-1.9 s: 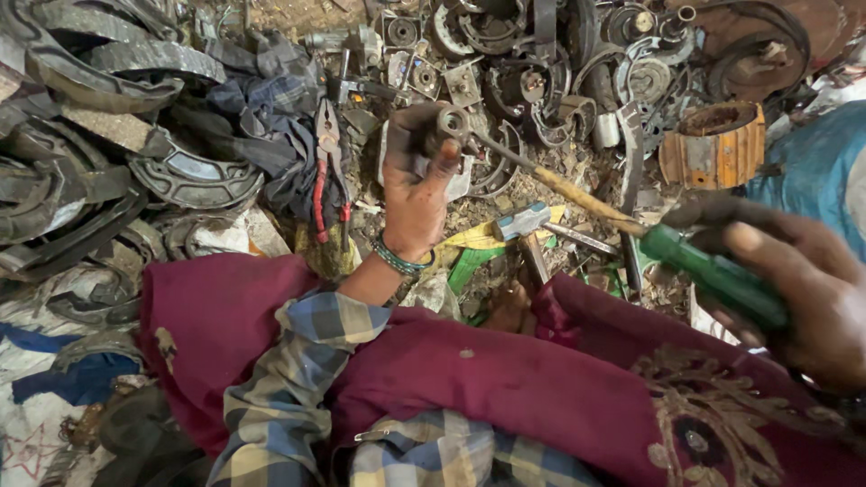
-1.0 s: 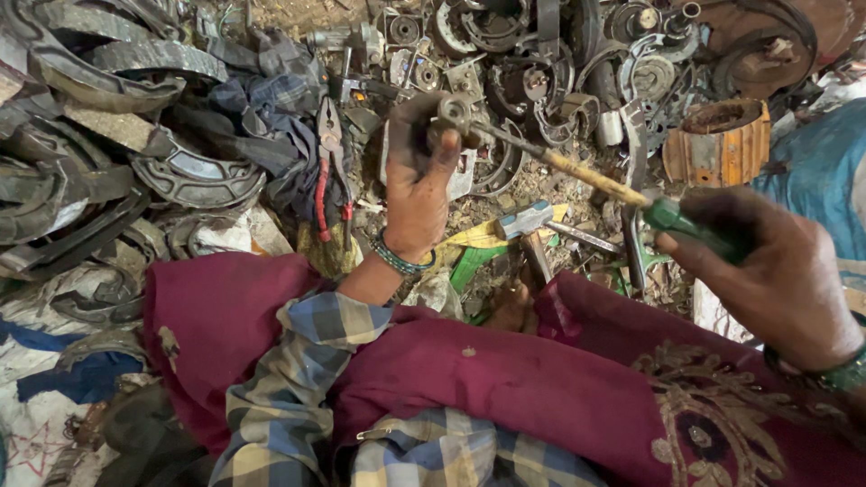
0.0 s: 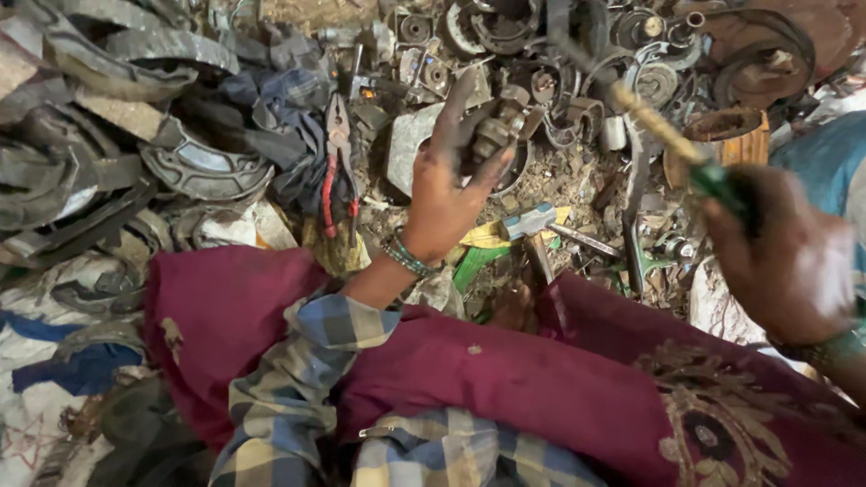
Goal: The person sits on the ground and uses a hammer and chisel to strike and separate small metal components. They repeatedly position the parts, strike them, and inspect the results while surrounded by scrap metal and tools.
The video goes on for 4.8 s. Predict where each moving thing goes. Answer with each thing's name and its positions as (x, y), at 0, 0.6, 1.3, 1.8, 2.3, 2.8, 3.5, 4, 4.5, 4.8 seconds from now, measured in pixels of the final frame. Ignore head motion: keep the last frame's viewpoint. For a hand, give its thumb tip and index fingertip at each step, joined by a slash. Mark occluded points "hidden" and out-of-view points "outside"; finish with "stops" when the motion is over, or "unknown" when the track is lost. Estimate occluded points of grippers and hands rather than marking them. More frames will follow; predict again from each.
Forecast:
green-handled screwdriver: (663, 130) (643, 153) (612, 182) (641, 279) hidden hidden hidden hidden hidden hidden
small cylindrical metal fitting with nut: (498, 124) (497, 132) (462, 148) (410, 154) (373, 169) (385, 167) (381, 169) (386, 166) (389, 165) (394, 166)
blue-headed hammer with wooden handle: (530, 227) (530, 227) (530, 227) (530, 227) (530, 227) (527, 222) (434, 158) (480, 166) (565, 167) (488, 132)
left hand: (510, 152)/(459, 71) (505, 154)/(495, 102) (459, 120)/(473, 120) (433, 198)/(426, 133) (406, 195)/(373, 153) (407, 179)/(382, 157) (398, 160)/(383, 151) (402, 163)/(385, 155) (408, 162)/(392, 156) (411, 157)/(390, 149)
right hand: (707, 206)/(735, 178) (695, 210)/(712, 188) (665, 219)/(660, 217) (625, 262)/(623, 252) (516, 259)/(526, 256) (520, 272)/(515, 266) (451, 187)/(467, 153) (472, 181)/(486, 153) (493, 187)/(507, 165) (483, 172)/(500, 148)

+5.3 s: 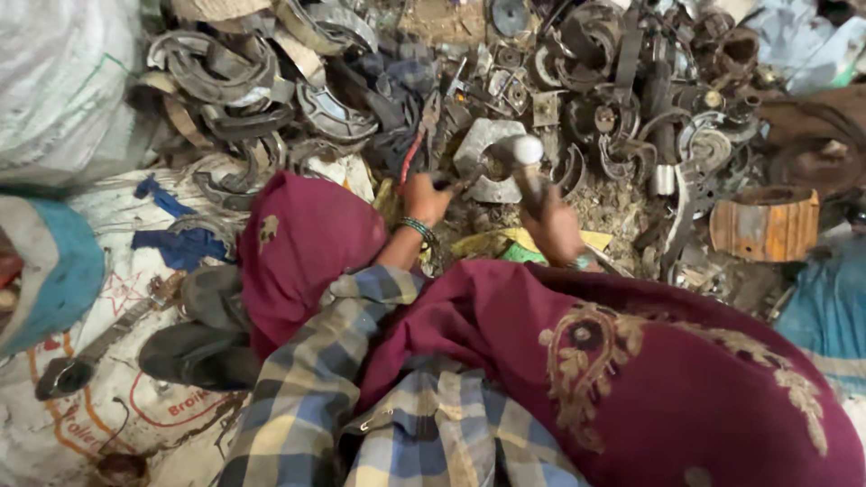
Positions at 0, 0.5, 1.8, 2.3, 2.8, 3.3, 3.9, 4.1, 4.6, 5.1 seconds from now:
small cylindrical metal fitting with nut: (457, 181) (457, 182) (460, 176) (459, 179) (450, 178) (452, 180) (451, 175) stops
blue-headed hammer with wooden handle: (518, 156) (501, 174) (560, 142) (507, 175) (536, 173) (509, 183) (602, 180) (514, 170) (561, 180) (542, 231)
left hand: (473, 177)/(456, 174) (473, 176)/(457, 172) (475, 175)/(461, 170) (468, 177)/(455, 165) (447, 182)/(458, 161) (442, 185)/(456, 167) (449, 182)/(463, 167) (454, 170)/(459, 162) (439, 179)/(455, 160) (451, 186)/(456, 169)
right hand: (523, 204)/(544, 182) (516, 212)/(526, 186) (542, 204)/(570, 175) (518, 215)/(538, 190) (528, 223)/(551, 200) (514, 234)/(534, 211) (558, 220)/(576, 192) (523, 216)/(543, 193) (551, 226)/(577, 202) (550, 289)/(556, 275)

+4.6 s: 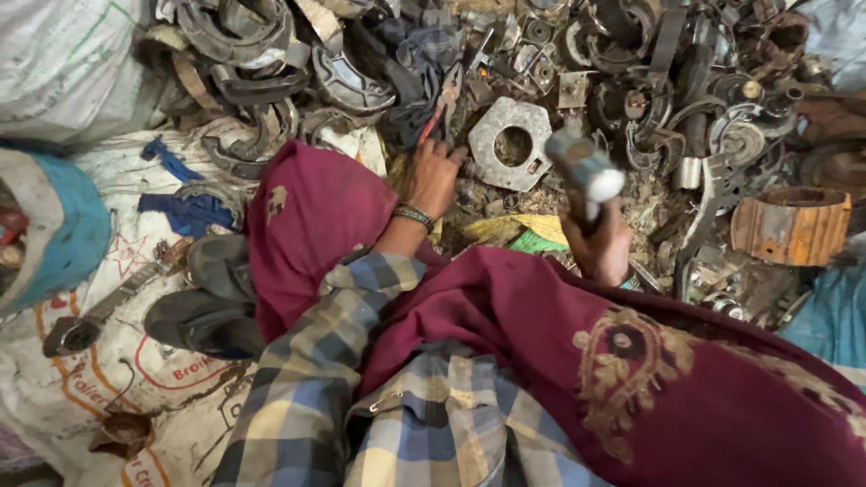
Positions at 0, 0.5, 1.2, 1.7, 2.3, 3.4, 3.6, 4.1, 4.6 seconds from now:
small cylindrical metal fitting with nut: (456, 152) (458, 155) (451, 151) (467, 152) (470, 149) (467, 161) (469, 164) (513, 219) (529, 223)
blue-headed hammer with wooden handle: (585, 168) (559, 218) (588, 215) stops
left hand: (453, 159)/(470, 140) (464, 166)/(471, 149) (437, 133)/(446, 150) (455, 157)/(460, 134) (474, 182)/(468, 124) (483, 185)/(469, 163) (485, 188)/(476, 154) (507, 235)/(530, 200) (510, 242)/(558, 204)
right hand: (565, 214)/(594, 191) (557, 278)/(565, 264) (543, 279)/(534, 275) (551, 283)/(537, 276) (557, 274)/(546, 266) (564, 275)/(554, 263) (542, 279)/(531, 270) (553, 231)/(561, 215) (538, 236)/(549, 228)

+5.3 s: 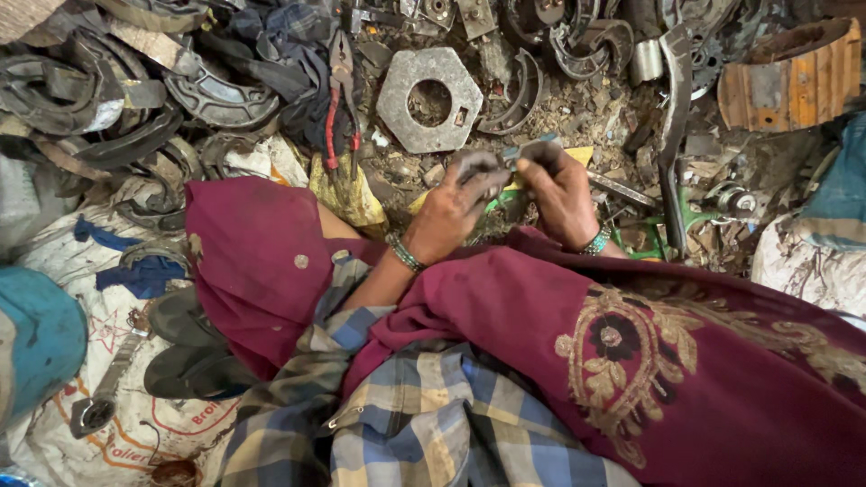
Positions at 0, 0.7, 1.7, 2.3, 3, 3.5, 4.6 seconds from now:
small cylindrical metal fitting with nut: (495, 173) (486, 186) (483, 192) (486, 183) (466, 160) (423, 118) (464, 151)
left hand: (486, 206)/(508, 174) (484, 207)/(490, 175) (477, 211)/(482, 178) (484, 205)/(485, 170) (467, 181)/(461, 144) (439, 119)/(425, 86) (463, 169)/(453, 125)
right hand: (526, 161)/(523, 161) (516, 176)/(509, 159) (521, 195)/(522, 181) (522, 189)/(523, 177) (529, 171)/(532, 163) (541, 91)/(530, 89) (497, 156)/(486, 143)

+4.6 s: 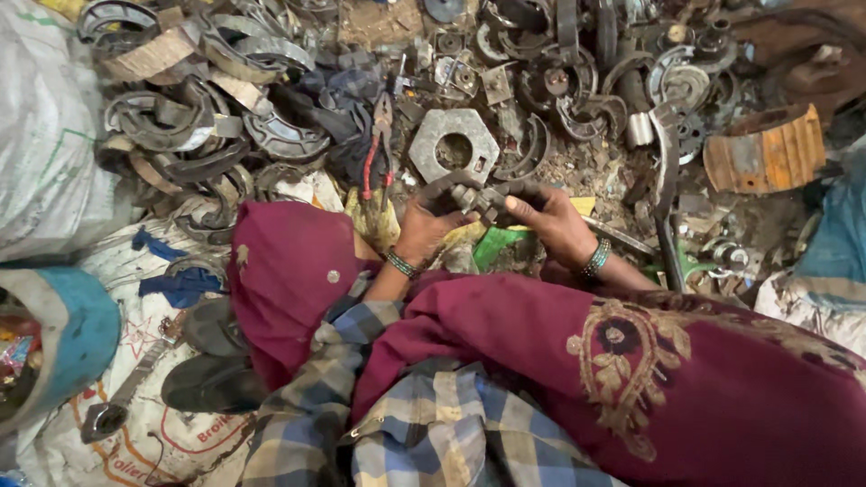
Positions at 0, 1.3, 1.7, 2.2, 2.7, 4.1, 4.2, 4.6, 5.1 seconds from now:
small cylindrical metal fitting with nut: (478, 200) (485, 221) (483, 222) (485, 231) (487, 231) (482, 205) (476, 208) (466, 214) (477, 223)
left hand: (476, 216)/(470, 177) (471, 215)/(484, 199) (461, 208)/(484, 198) (472, 209)/(480, 218) (479, 207)/(484, 217) (491, 214)/(472, 201) (489, 214)/(473, 206) (480, 205)/(466, 212) (465, 204)/(477, 206)
right hand: (508, 205)/(498, 194) (503, 232)/(500, 228) (501, 225)/(508, 236) (499, 241)/(498, 251) (500, 248)/(495, 250) (513, 221)/(514, 192) (514, 218)/(514, 192) (514, 220)/(509, 199) (508, 237)/(509, 203)

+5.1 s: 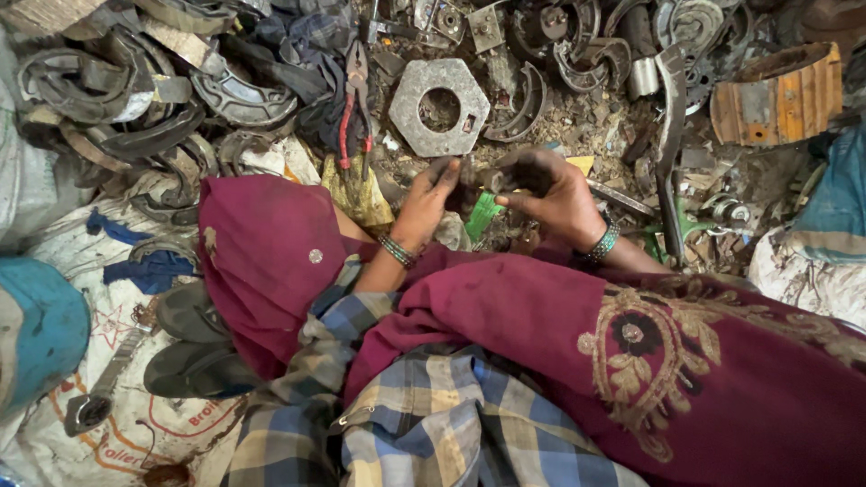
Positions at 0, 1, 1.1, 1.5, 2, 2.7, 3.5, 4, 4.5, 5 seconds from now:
small cylindrical metal fitting with nut: (468, 185) (483, 171) (483, 171) (483, 156) (449, 144) (458, 143) (460, 142) (457, 135) (455, 142) (436, 133)
blue-headed hammer with wooden handle: (549, 150) (549, 150) (549, 150) (549, 150) (536, 169) (528, 159) (506, 105) (524, 106) (553, 106) (586, 96)
left hand: (454, 165)/(467, 166) (483, 185)/(482, 163) (484, 187)/(479, 161) (478, 167)/(478, 137) (451, 157)/(445, 133) (452, 157)/(450, 137) (456, 155)/(450, 132) (460, 148)/(455, 129) (459, 155)/(455, 139) (446, 146)/(443, 140)
right hand: (501, 200)/(502, 163) (524, 172)/(513, 155) (525, 173)/(512, 158) (533, 177)/(517, 168) (557, 241)/(576, 228) (546, 240)/(548, 235) (531, 204)/(550, 161) (530, 186)/(553, 163) (546, 192)/(571, 165) (576, 189)/(582, 185)

